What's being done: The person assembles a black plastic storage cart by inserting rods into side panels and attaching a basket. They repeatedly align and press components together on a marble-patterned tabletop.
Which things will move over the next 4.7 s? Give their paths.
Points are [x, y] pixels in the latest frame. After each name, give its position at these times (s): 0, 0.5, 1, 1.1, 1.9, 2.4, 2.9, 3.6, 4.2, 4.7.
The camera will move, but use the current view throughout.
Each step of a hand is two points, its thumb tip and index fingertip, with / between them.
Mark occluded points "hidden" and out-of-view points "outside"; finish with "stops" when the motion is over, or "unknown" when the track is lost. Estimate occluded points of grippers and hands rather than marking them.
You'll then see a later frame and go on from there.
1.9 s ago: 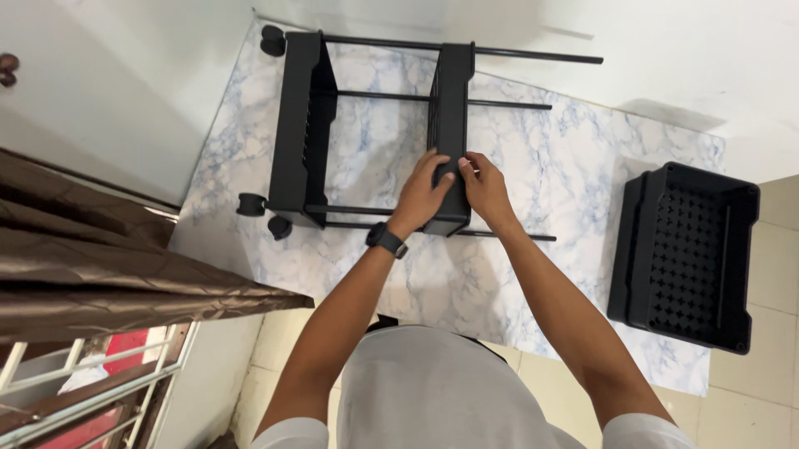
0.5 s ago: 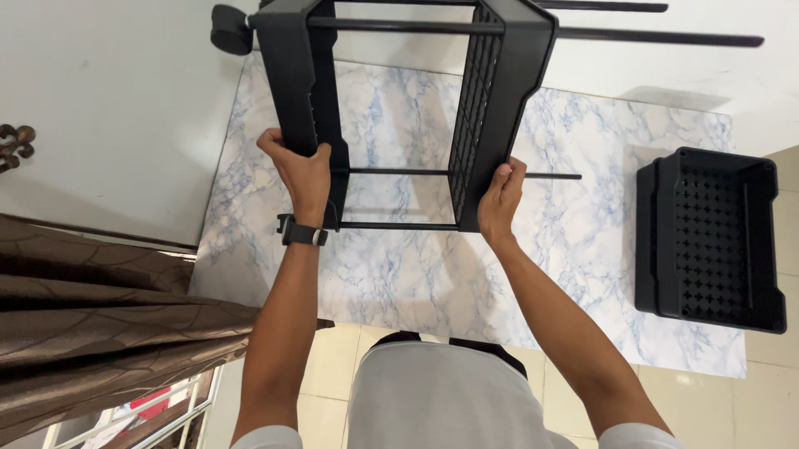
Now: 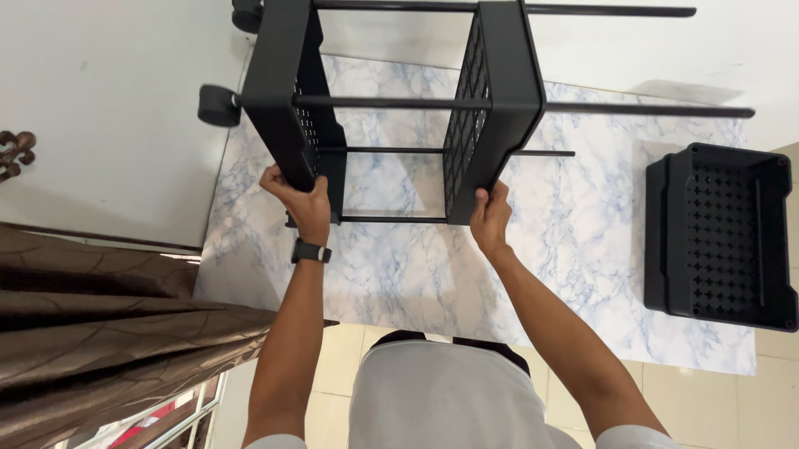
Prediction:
black wheeled cart frame: [390, 112] [391, 124] [389, 126] [388, 129] [398, 134] [401, 138] [401, 139] [426, 139] stops
black metal rod: [649, 110] [639, 150] [634, 160] [625, 179] [632, 188] [654, 183] [654, 183] [661, 175] [649, 173] [654, 175]
left hand: [321, 177]/[282, 167] [321, 186]/[285, 175] [324, 178]/[289, 169] [324, 181]/[288, 173] [331, 200]/[295, 189] [345, 218]/[299, 213] [494, 192]/[503, 176] [550, 133]/[550, 91] stops
right hand: [480, 188]/[489, 181] [473, 203]/[484, 201] [470, 202]/[482, 203] [469, 206]/[477, 200] [476, 215]/[486, 221] [484, 218]/[493, 226] [498, 219]/[502, 213] [570, 184]/[584, 167] [568, 173]/[568, 170] [564, 178]/[565, 166]

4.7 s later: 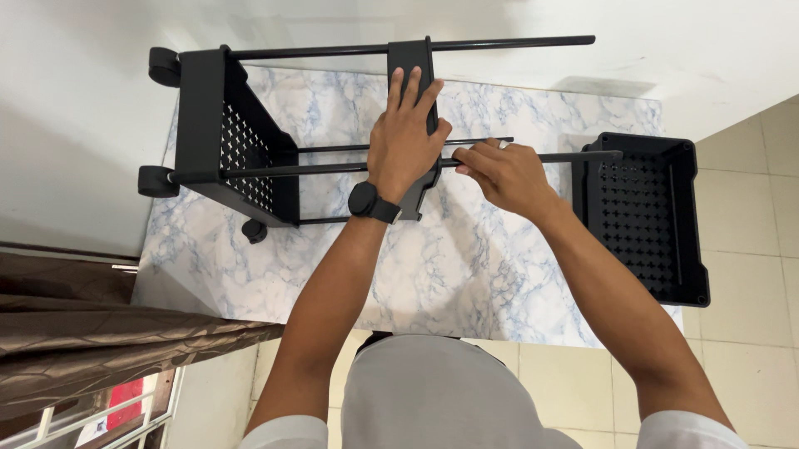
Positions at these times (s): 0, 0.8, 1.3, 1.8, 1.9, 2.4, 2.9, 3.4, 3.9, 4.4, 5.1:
right hand: [457, 168]/[458, 155] [445, 167]/[451, 153] [447, 147]/[456, 160] [451, 161]/[455, 152] [454, 157]/[458, 154] [454, 163]/[461, 150] [461, 158]/[464, 148] [462, 156]/[466, 152] [462, 162]/[473, 149] [464, 149]/[473, 148] [472, 152]/[477, 143]

